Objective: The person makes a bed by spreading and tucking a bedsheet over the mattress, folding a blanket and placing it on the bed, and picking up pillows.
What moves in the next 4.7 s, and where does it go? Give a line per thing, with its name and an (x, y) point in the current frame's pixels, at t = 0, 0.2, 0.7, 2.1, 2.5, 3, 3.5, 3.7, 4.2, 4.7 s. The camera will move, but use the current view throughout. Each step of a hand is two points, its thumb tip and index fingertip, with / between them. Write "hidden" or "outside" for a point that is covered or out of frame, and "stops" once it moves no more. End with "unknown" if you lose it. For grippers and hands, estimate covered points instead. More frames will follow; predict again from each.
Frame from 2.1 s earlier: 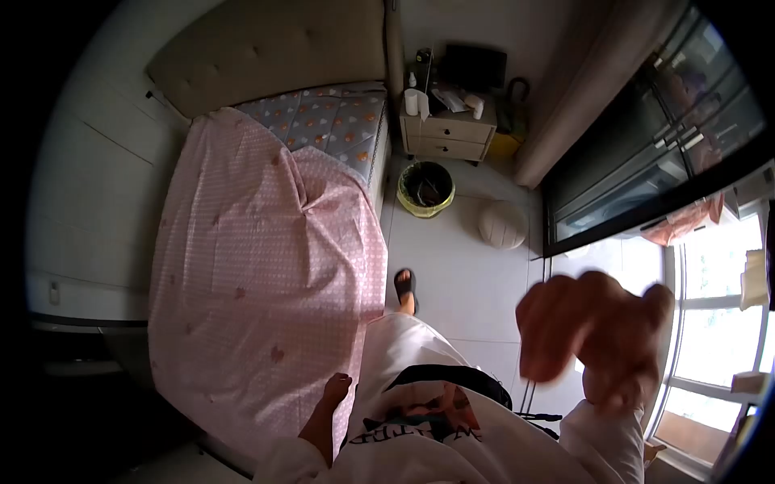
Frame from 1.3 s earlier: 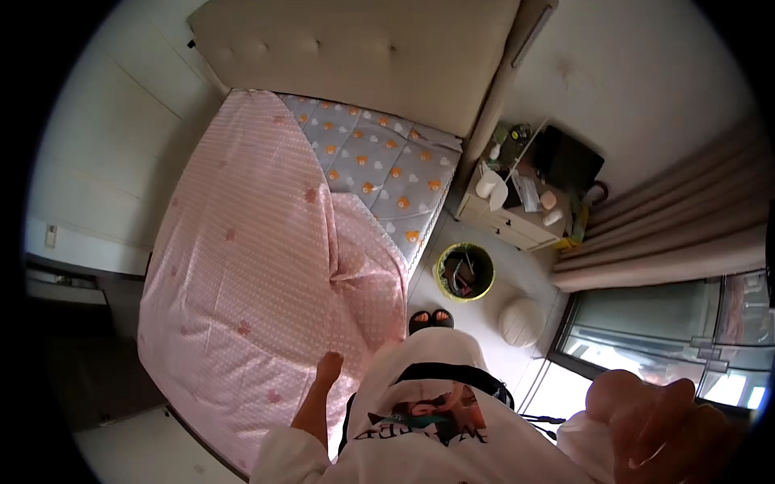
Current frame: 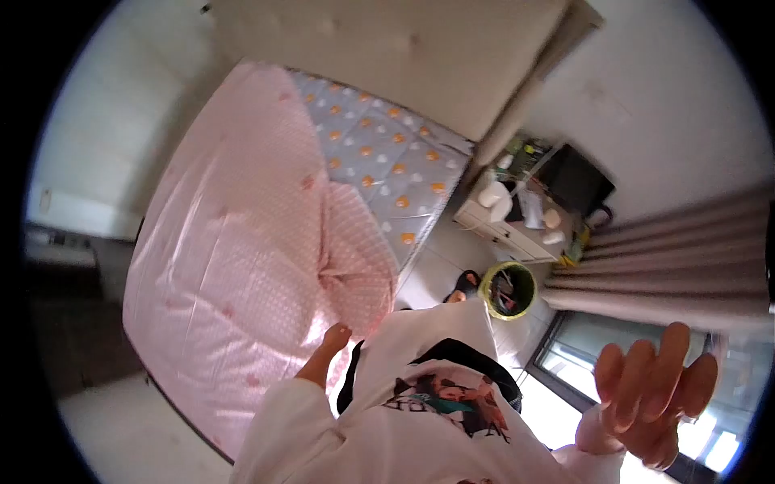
pink patterned bedsheet: (248, 248) (248, 248) (248, 248) (268, 268) (274, 275) (273, 277) (269, 280) (262, 280) (247, 275) (252, 269)
small white paper scrap: hidden hidden hidden (383, 179) (383, 178) (384, 178) (391, 184) (424, 222) (518, 297) hidden
left hand: (352, 331)/(348, 330) (372, 311)/(366, 311) (404, 276)/(394, 274) (381, 235)/(359, 233) (380, 237)/(359, 234) (380, 235)/(358, 233) (382, 236)/(361, 233) (380, 237)/(357, 234) (374, 240)/(357, 235) (366, 233)/(361, 235)
right hand: (651, 443)/(680, 409) (618, 235)/(612, 194) (470, 191)/(463, 180) (385, 180)/(384, 176) (412, 149)/(411, 147) (387, 179)/(388, 177) (393, 186)/(394, 185) (432, 220)/(433, 218) (520, 302)/(523, 298) (496, 271)/(496, 267)

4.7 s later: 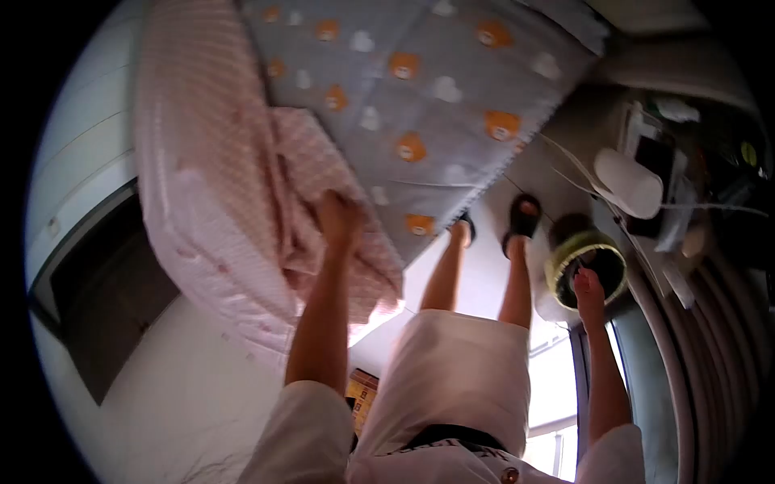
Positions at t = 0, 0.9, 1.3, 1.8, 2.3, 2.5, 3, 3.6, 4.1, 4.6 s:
pink patterned bedsheet: (248, 194) (211, 217) (246, 149) (312, 99) (357, 96) (408, 83) (437, 81) (225, 58) (179, 155) (182, 210)
left hand: (346, 200)/(340, 201) (424, 420)/(426, 406) (395, 298)/(390, 285) outside outside outside outside (546, 75)/(518, 53) (475, 188)/(470, 180) (496, 201)/(488, 188)
right hand: (574, 282)/(578, 273) (293, 207)/(295, 222) (560, 241)/(570, 203) (478, 261)/(496, 230) (500, 256)/(523, 234) (547, 218)/(565, 202) (562, 172)/(563, 162) (568, 49)/(607, 20) (622, 23)/(621, 30) (562, 63)/(592, 35)

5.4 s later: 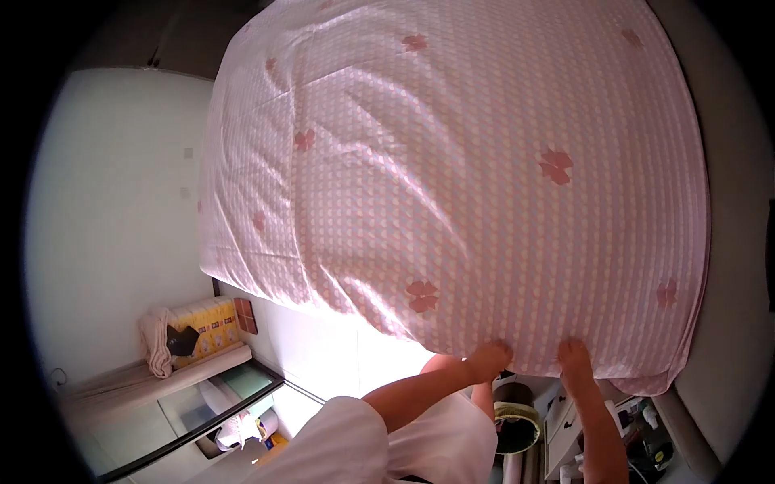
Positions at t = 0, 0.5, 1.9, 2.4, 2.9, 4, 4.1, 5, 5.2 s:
pink patterned bedsheet: (448, 188) (491, 169) (574, 214) (568, 219) (519, 242) (386, 297) (377, 294) (290, 326) (296, 286)
left hand: (499, 367)/(503, 359) (503, 370)/(507, 358) (550, 332)/(547, 269) (550, 332)/(545, 269) (548, 331)/(544, 268) (334, 319)/(346, 315) (338, 317)/(351, 314) (353, 376)/(363, 371) (349, 401)/(357, 398)
right hand: (565, 362)/(561, 349) (553, 335)/(561, 316) (675, 326)/(689, 323) (668, 328)/(686, 322) (653, 322)/(673, 315) (447, 357)/(453, 330) (442, 350)/(452, 318) (279, 330)/(277, 308) (310, 308)/(309, 281)

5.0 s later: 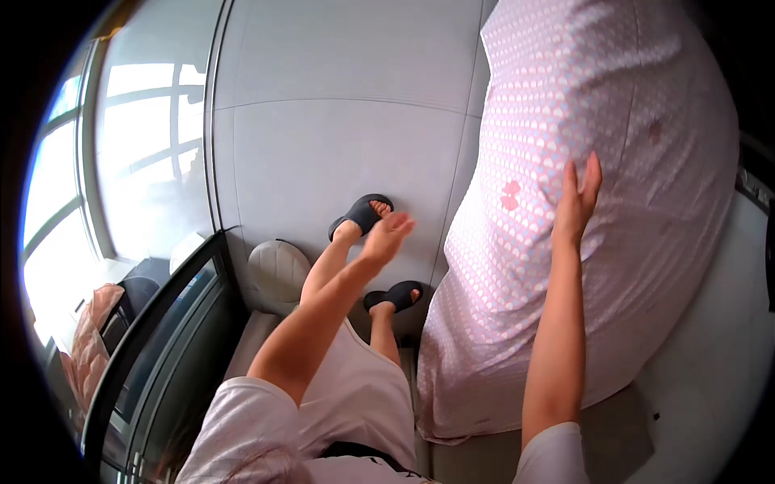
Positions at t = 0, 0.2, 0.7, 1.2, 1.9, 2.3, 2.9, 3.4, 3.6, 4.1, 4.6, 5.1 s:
pink patterned bedsheet: (581, 218) (595, 190) (624, 133) (624, 133) (624, 133) (624, 133) (624, 133) (624, 133) (624, 133) (673, 83) (676, 83) (673, 95)
left hand: (412, 223)/(408, 220) (340, 207)/(341, 207) (238, 232)/(232, 232) (254, 34)/(248, 47) unknown
right hand: (574, 168)/(595, 160) (571, 221)/(595, 226) (580, 185)/(582, 174) (657, 148)/(652, 154) unknown

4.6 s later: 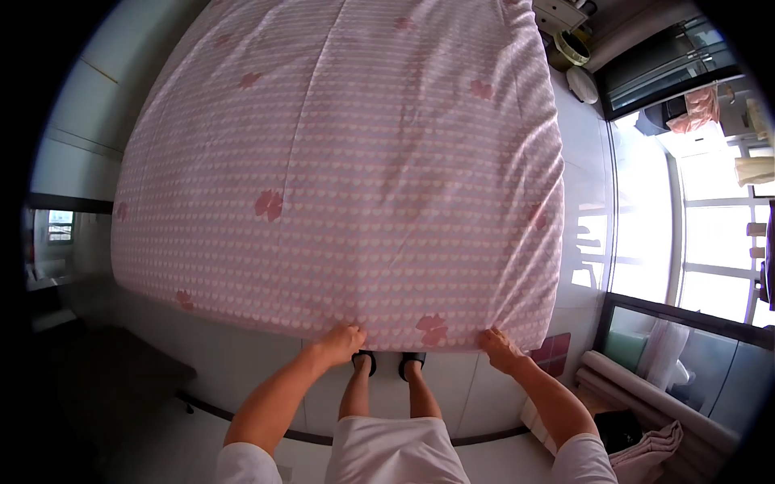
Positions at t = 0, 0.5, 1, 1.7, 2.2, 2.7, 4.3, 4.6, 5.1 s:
pink patterned bedsheet: (351, 181) (370, 157) (391, 173) (398, 175) (379, 180) (365, 193) (313, 185) (264, 205) (172, 237)
left hand: (357, 347)/(356, 343) (353, 338)/(357, 332) (401, 344)/(403, 339) (398, 350)/(401, 343) (311, 318)/(291, 323) (256, 314)/(255, 317) (340, 454)/(342, 455) (355, 458)/(360, 459) (257, 452)/(262, 453)
right hand: (491, 349)/(482, 342) (525, 329)/(536, 323) (542, 330)/(542, 336) (539, 361)/(541, 368) (523, 340)/(534, 335) (507, 300)/(512, 299) (435, 266)/(450, 248) (290, 311)/(297, 285) (202, 296)/(205, 265)

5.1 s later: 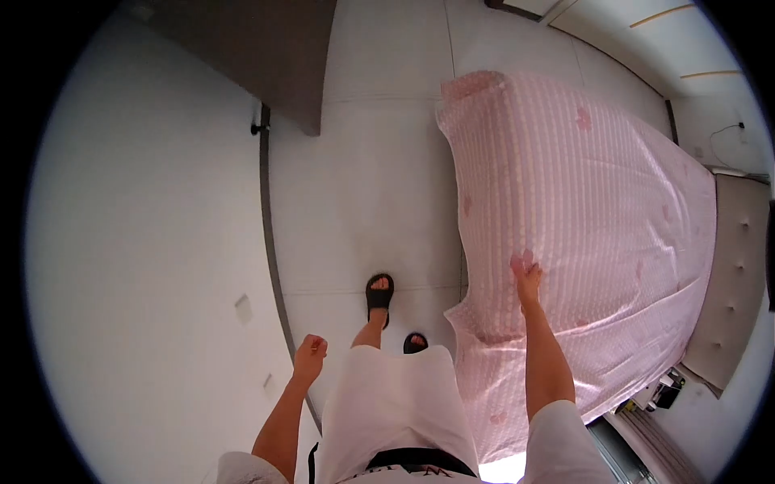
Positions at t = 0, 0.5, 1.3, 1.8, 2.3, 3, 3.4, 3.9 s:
pink patterned bedsheet: (575, 242) (615, 206) (617, 86) (614, 65) (616, 77) (636, 88) (627, 121) (606, 163)
left hand: (325, 343)/(322, 344) (313, 272)/(305, 275) (517, 76)/(511, 74) (514, 62)/(514, 58) (516, 68)/(512, 66) (474, 40)/(470, 37) (430, 15)/(427, 13) (472, 24)/(466, 22)
right hand: (515, 265)/(537, 262) (506, 263)/(532, 269) (542, 99)/(555, 116) (538, 82)/(543, 86) (537, 84)/(539, 86) (539, 64)/(544, 67) (551, 101)/(566, 121) (533, 179)/(539, 206)

